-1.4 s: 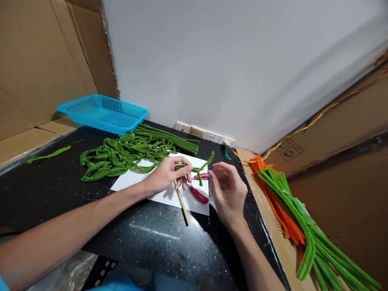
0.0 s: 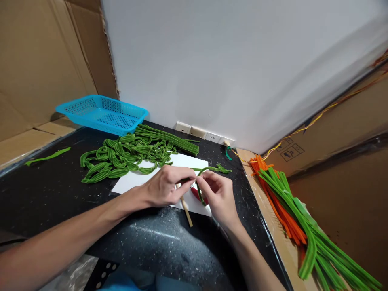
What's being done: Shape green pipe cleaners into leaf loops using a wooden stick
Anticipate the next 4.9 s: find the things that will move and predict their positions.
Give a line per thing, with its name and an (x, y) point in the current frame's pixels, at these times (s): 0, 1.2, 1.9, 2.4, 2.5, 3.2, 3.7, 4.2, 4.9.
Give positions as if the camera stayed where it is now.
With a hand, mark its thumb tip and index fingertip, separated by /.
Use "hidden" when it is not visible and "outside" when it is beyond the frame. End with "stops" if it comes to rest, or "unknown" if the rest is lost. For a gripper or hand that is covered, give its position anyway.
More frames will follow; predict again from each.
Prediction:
green pipe cleaner: (199, 177) (194, 171) (198, 180) (196, 178) (197, 179) (201, 181) (209, 181) (219, 173) (225, 179)
left hand: (192, 181)/(195, 187) (201, 172)/(197, 172) (205, 190)/(204, 187) (203, 186)/(194, 189) (203, 186)/(192, 190) (206, 191)/(198, 197) (206, 185)/(204, 185) (198, 166)/(198, 179) (203, 173)/(198, 186)
right hand: (195, 178)/(197, 186) (199, 176)/(197, 173) (209, 170)/(205, 183) (212, 169)/(205, 175) (216, 171)/(210, 171) (207, 172)/(203, 174) (208, 169)/(205, 176) (219, 164)/(215, 169) (200, 172)/(199, 186)

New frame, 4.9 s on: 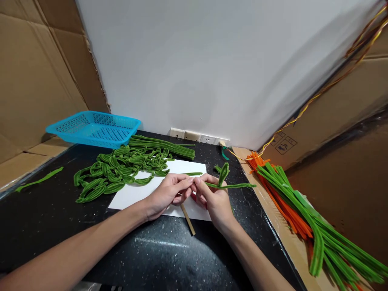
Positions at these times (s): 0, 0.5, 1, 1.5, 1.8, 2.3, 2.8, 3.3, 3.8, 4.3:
green pipe cleaner: (221, 182) (220, 183) (220, 182) (225, 189) (227, 179) (212, 179) (226, 178) (231, 190) (213, 180) (225, 181)
left hand: (198, 178)/(195, 191) (196, 182)/(193, 195) (194, 186)/(193, 193) (196, 179)/(192, 192) (198, 180)/(195, 190) (193, 195)/(193, 203) (200, 180)/(196, 197) (200, 181)/(191, 195) (196, 201)/(194, 208) (195, 179)/(191, 196)
right hand: (195, 177)/(197, 191) (194, 181)/(199, 193) (196, 181)/(204, 193) (196, 182)/(197, 192) (198, 180)/(197, 190) (195, 182)/(202, 197) (197, 183)/(198, 192) (202, 185)/(199, 193) (197, 189)/(213, 201) (196, 185)/(195, 194)

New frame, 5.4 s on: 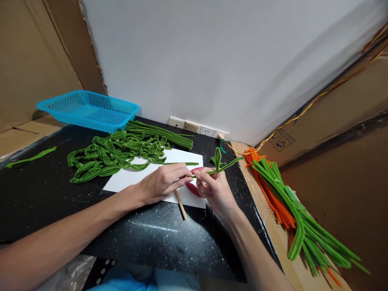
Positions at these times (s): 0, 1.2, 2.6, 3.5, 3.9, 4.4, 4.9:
green pipe cleaner: (218, 167) (195, 162) (193, 172) (190, 183) (190, 181) (187, 181) (185, 174)
left hand: (190, 179)/(193, 181) (195, 164)/(190, 172) (198, 179)/(191, 184) (198, 175)/(193, 186) (195, 176)/(193, 183) (191, 175)/(190, 177) (194, 174)/(191, 173)
right hand: (194, 171)/(201, 183) (205, 162)/(196, 168) (195, 169)/(195, 166) (194, 168)/(194, 175) (192, 168)/(196, 179) (192, 169)/(194, 178) (192, 175)/(190, 172)

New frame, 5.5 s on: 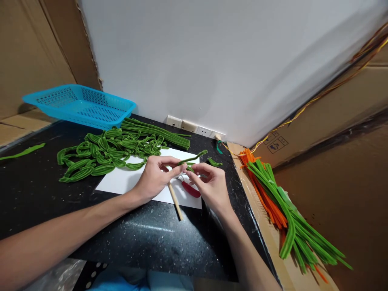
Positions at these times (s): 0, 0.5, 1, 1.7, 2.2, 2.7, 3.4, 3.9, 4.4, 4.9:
green pipe cleaner: (187, 162) (186, 163) (190, 168) (190, 168) (188, 163) (181, 155) (190, 168) stops
left hand: (189, 167)/(187, 168) (188, 167)/(185, 170) (185, 172)/(184, 175) (186, 173)/(181, 179) (187, 167)/(185, 173) (185, 157)/(180, 159) (194, 171)/(187, 178) (190, 171)/(182, 180) (197, 169)/(188, 173) (194, 168)/(191, 170)
right hand: (186, 171)/(187, 171) (190, 170)/(187, 171) (191, 172)/(193, 178) (194, 167)/(191, 179) (195, 166)/(192, 174) (196, 167)/(196, 161) (192, 163)/(186, 175) (189, 169)/(188, 159) (199, 163)/(202, 162) (192, 167)/(190, 163)

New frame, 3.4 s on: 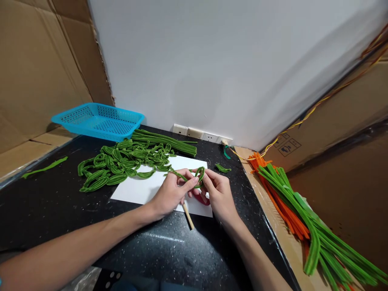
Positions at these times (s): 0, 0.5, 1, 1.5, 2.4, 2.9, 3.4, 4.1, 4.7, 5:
green pipe cleaner: (198, 175) (196, 173) (199, 174) (197, 175) (196, 177) (195, 179) (196, 183) (202, 184) (203, 182) (199, 182)
left hand: (202, 179)/(196, 185) (198, 179)/(191, 188) (205, 176)/(197, 181) (202, 175)/(199, 177) (202, 175)/(196, 181) (200, 175)/(195, 185) (201, 179)/(194, 191) (207, 184)/(201, 185) (209, 184)/(198, 195) (208, 182)/(201, 193)
right hand: (200, 171)/(195, 183) (197, 177)/(196, 166) (207, 171)/(210, 170) (200, 175)/(198, 171) (202, 175)/(200, 169) (199, 178)/(197, 168) (203, 175)/(203, 175) (205, 174)/(203, 173) (208, 172)/(206, 175) (202, 175)/(200, 171)

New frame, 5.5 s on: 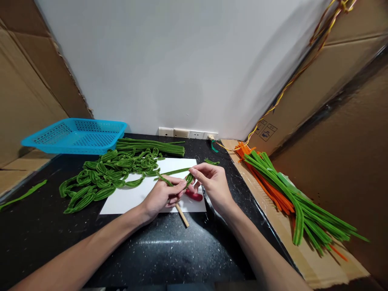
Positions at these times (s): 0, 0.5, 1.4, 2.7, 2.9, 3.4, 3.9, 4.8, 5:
green pipe cleaner: (188, 180) (186, 177) (188, 179) (201, 193) (189, 176) (188, 174) (188, 177) stops
left hand: (191, 181)/(191, 194) (188, 179)/(186, 192) (193, 183)/(195, 193) (200, 195)/(194, 204) (191, 179)/(187, 188) (191, 178)/(187, 183) (194, 180)/(189, 193) (191, 183)/(184, 200) (191, 182)/(185, 199)
right hand: (190, 169)/(190, 173) (186, 180)/(186, 174) (189, 171)/(190, 173) (189, 179)/(189, 181) (192, 173)/(190, 173) (189, 170)/(187, 171) (188, 171)/(184, 171) (187, 178)/(187, 178) (188, 181)/(188, 176)

